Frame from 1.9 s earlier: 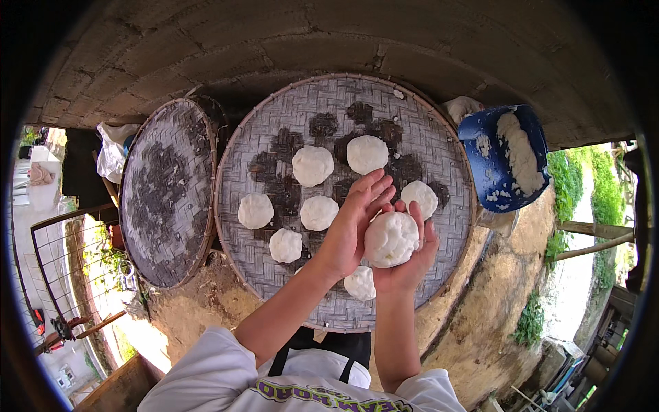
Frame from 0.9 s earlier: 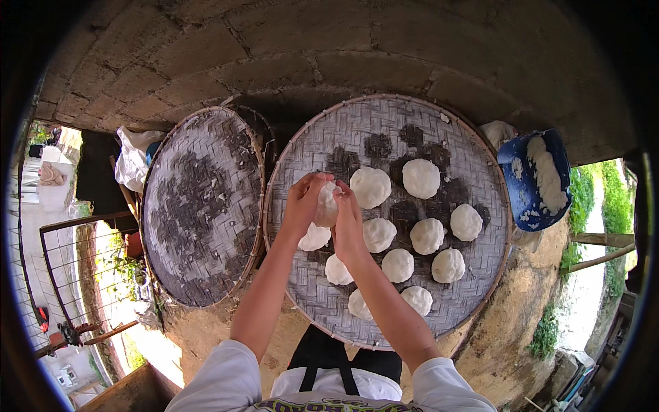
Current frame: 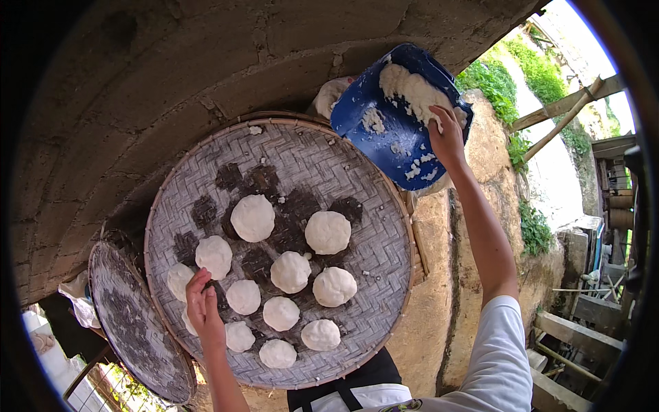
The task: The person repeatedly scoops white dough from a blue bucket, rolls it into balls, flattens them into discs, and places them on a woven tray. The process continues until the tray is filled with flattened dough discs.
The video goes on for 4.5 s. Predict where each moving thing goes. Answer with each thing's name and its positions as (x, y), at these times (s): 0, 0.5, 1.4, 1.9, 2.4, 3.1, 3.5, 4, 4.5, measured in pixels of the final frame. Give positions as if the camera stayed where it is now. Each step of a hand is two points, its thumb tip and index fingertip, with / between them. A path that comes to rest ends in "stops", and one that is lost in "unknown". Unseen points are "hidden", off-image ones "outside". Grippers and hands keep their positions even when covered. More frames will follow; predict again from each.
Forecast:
white dough ball: hidden hidden hidden (408, 136) (416, 133) (429, 132) (424, 136) (416, 140) (427, 144)
left hand: (209, 290)/(208, 277) (291, 295)/(289, 286) (331, 229)/(332, 219) (396, 143)/(390, 135) (413, 126)/(405, 119) (419, 114)/(415, 113) (426, 126)/(424, 124) (401, 116)/(416, 116) (431, 132)/(424, 130)
right hand: (432, 120)/(430, 107) (379, 85)/(384, 76) (392, 123)/(392, 111) (410, 115)/(411, 113) (428, 129)/(419, 128) (443, 127)/(430, 121) (434, 130)/(422, 120) (427, 109)/(420, 108) (440, 136)/(420, 130)

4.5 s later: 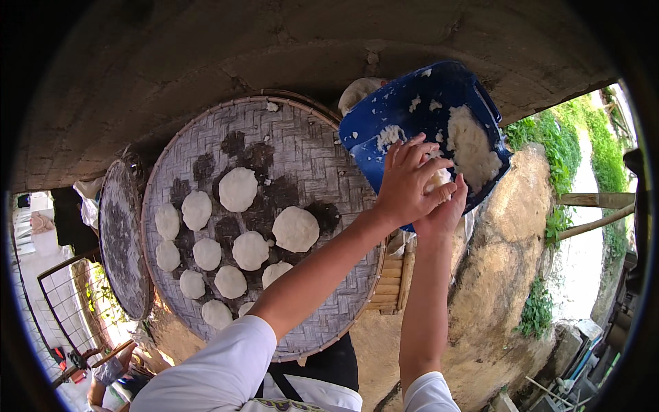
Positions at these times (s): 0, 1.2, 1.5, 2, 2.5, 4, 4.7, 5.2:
white dough ball: (437, 180) (246, 282) (191, 318) (177, 341) (173, 343) (290, 183) (284, 186) (284, 186)
left hand: (441, 169)/(438, 164) (208, 252)/(236, 231) (179, 275)/(215, 266) (149, 295)/(185, 284) (129, 311)/(152, 282) (310, 178)/(303, 160) (374, 200)/(371, 193) (367, 215)/(365, 206)
right hand: (458, 178)/(439, 161) (282, 267)/(263, 243) (197, 335)/(212, 280) (176, 345)/(173, 299) (199, 348)/(180, 307) (397, 128)/(406, 120) (423, 160)/(429, 156) (429, 186)/(435, 176)

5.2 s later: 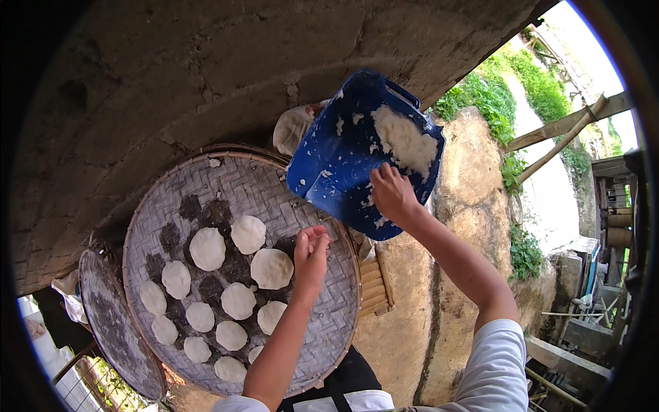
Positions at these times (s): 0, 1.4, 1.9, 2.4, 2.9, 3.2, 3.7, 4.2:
white dough ball: hidden (380, 195) (372, 195) (374, 186) (370, 184) (364, 185) (368, 176) (377, 172)
left hand: (330, 234)/(325, 227) (374, 238)/(365, 223) (362, 200)/(356, 185) (352, 162)/(359, 154) (334, 154)/(353, 152) (334, 155)/(351, 150) (351, 175)/(355, 160) (380, 169)/(382, 158)
right hand: (377, 188)/(379, 177) (380, 159)/(381, 155) (382, 163)/(390, 165) (392, 183)/(392, 172) (379, 211)/(370, 216) (374, 184)/(372, 186) (379, 173)/(376, 165) (394, 172)/(380, 159)

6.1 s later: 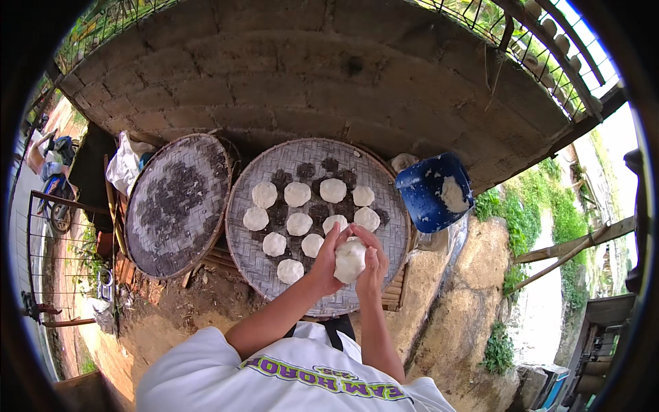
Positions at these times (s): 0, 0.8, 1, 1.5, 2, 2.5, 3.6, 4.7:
white dough ball: (350, 260) (299, 261) (291, 263) (263, 268) (266, 250) (266, 178) (276, 177) (283, 173)
left hand: (337, 223)/(360, 228) (283, 232)/(303, 237) (267, 236)/(289, 236) (249, 235)/(272, 236) (252, 216)/(273, 224) (275, 177)/(272, 176) (278, 176)/(281, 171) (416, 217)/(417, 208)
right hand: (371, 243)/(352, 230) (315, 248)/(305, 240) (308, 252)/(302, 243) (284, 250)/(273, 243) (276, 239)/(272, 229) (354, 283)/(347, 280) (438, 194)/(445, 187) (448, 200)/(445, 195)

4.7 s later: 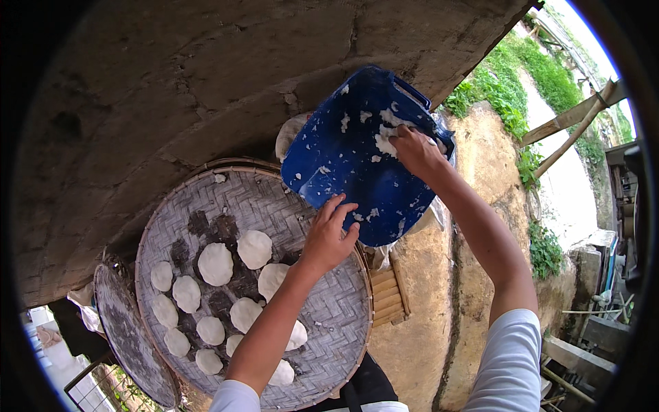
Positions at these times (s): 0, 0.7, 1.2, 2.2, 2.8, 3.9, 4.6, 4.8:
white dough ball: hidden hidden hidden (358, 163) (382, 163) (292, 305) outside outside
left hand: (357, 226)/(354, 207) (358, 232)/(353, 216) (361, 239)/(356, 214) (349, 225)/(350, 206) (383, 150)/(388, 149) (220, 274)/(250, 240) (184, 407)/(199, 404) outside
right hand: (404, 148)/(396, 141) (300, 104)/(295, 95) (396, 124)/(399, 116) (358, 148)/(360, 148) (397, 161)/(389, 151) (323, 275)/(284, 258) outside outside

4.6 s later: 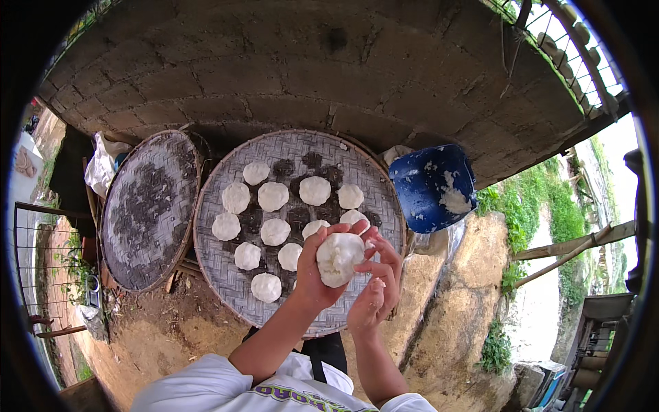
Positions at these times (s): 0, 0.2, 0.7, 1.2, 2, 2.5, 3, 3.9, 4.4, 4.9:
white dough ball: (340, 259) (330, 260) (291, 272) (308, 274) (277, 287) (284, 317) (264, 277) (260, 316) (285, 312) (301, 284)
left hand: (316, 229)/(347, 225) (311, 225)/(339, 228) (276, 225)/(306, 217) (267, 227)/(297, 224) (260, 257)/(289, 259) (277, 286)/(314, 292) (241, 247)/(273, 247) (254, 281)/(277, 311) (267, 271)/(307, 291) (244, 242)/(283, 223)
right hand: (376, 275)/(352, 257) (349, 276)/(351, 272) (304, 273)/(308, 237) (335, 265)/(315, 240) (386, 296)/(307, 309) (410, 324)/(357, 346) (265, 389)/(249, 316) (377, 369)/(296, 394) (423, 312)/(388, 337) (343, 277)/(310, 247)

